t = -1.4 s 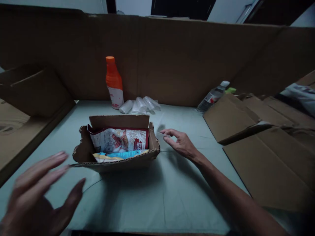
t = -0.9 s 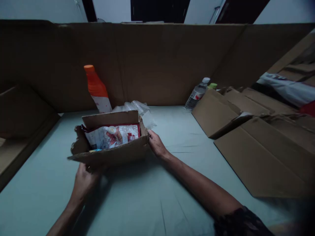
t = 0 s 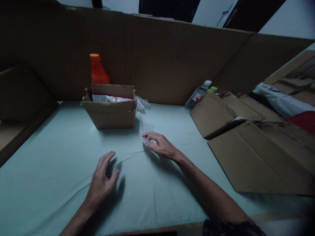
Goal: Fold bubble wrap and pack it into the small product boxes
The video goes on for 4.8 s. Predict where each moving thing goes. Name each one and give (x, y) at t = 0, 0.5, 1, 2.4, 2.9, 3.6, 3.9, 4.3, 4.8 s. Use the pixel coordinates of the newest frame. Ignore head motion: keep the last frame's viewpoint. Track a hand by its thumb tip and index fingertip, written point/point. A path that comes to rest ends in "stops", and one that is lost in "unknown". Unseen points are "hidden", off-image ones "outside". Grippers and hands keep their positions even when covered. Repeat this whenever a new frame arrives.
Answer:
small cardboard box with white and blue snack packets: (111, 108) (111, 108) (111, 108) (111, 108) (111, 108) (111, 108) (111, 108) (116, 106) (111, 135)
clear bubble wrap sheet: (147, 129) (129, 181) (128, 195) (124, 187) (124, 197) (120, 202) (129, 187) (136, 172) (161, 149)
left hand: (116, 166)/(114, 152) (128, 201)/(131, 187) (116, 227)/(132, 209) (120, 197)/(124, 186) (119, 206)/(124, 193) (117, 197)/(111, 176) (113, 180)/(112, 164) (105, 106)/(106, 102) (99, 153)/(105, 154)
right hand: (147, 144)/(147, 145) (139, 207)/(134, 193) (137, 185)/(132, 182) (137, 194)/(131, 187) (135, 201)/(130, 195) (128, 203)/(123, 186) (132, 187)/(132, 186) (137, 176)/(139, 176) (163, 153)/(160, 152)

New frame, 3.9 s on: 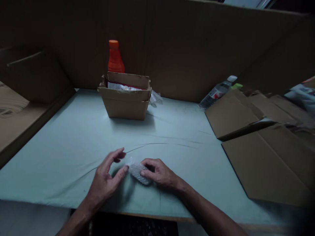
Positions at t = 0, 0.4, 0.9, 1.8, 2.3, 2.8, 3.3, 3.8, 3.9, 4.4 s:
small cardboard box with white and blue snack packets: (126, 97) (130, 96) (125, 122) (124, 128) (127, 121) (131, 143) (124, 138) (207, 123) (217, 118) (216, 112)
clear bubble wrap sheet: (139, 172) (146, 162) (182, 137) (120, 133) (124, 124) (128, 147) (131, 143) (215, 110) hidden hidden
left hand: (124, 164)/(124, 150) (120, 94)/(121, 91) (114, 136)/(120, 138) unknown
right hand: (140, 173)/(140, 173) (146, 165)/(147, 166) (180, 142)/(176, 142) (161, 111)/(158, 110) (149, 140)/(151, 132) (158, 174)/(162, 151) (155, 174)/(168, 131) (208, 139)/(235, 132) (211, 134)/(238, 130) (196, 139)/(195, 133)

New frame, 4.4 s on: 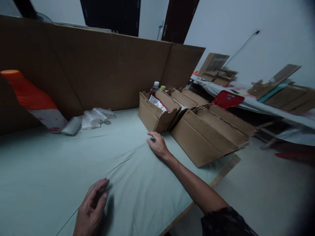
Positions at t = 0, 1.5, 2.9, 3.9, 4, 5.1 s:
small cardboard box with red snack packets: hidden outside (18, 212) (77, 164) (78, 165) hidden
left hand: (107, 189)/(108, 182) outside outside (48, 201)/(48, 208) (46, 204)/(47, 209) unknown
right hand: (149, 139)/(148, 135) (96, 153)/(93, 151) (88, 192)/(86, 170) (101, 118)/(104, 115) (104, 116)/(104, 115) unknown

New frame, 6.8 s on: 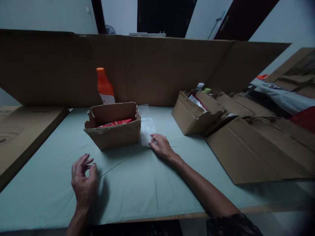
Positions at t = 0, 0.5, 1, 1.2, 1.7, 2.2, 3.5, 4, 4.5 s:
clear bubble wrap sheet: (147, 131) (149, 154) (150, 159) (151, 157) (151, 162) (152, 165) (152, 175) (149, 171) (145, 179)
left hand: (97, 162)/(92, 154) (144, 184)/(149, 173) (142, 174)/(147, 167) (143, 174)/(148, 166) (142, 182)/(148, 175) (144, 186)/(149, 176) (147, 186)/(150, 174) (142, 177)/(142, 167) (143, 178)/(135, 163)
right hand: (151, 144)/(151, 144) (151, 180)/(149, 178) (158, 178)/(156, 175) (154, 185)/(149, 180) (156, 183)/(152, 179) (156, 183)/(152, 181) (156, 183)/(153, 179) (155, 179)/(153, 174) (151, 183)/(149, 179)

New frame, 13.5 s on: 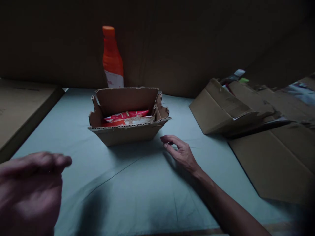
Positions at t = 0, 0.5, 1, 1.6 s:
small cardboard box with red snack packets: (129, 117) (154, 120) (156, 147) (273, 190)
clear bubble wrap sheet: (135, 121) (152, 128) (153, 161) (264, 194)
right hand: (166, 144)/(162, 141) (167, 141)/(168, 131) (177, 171)/(178, 156) (253, 222)/(260, 213)

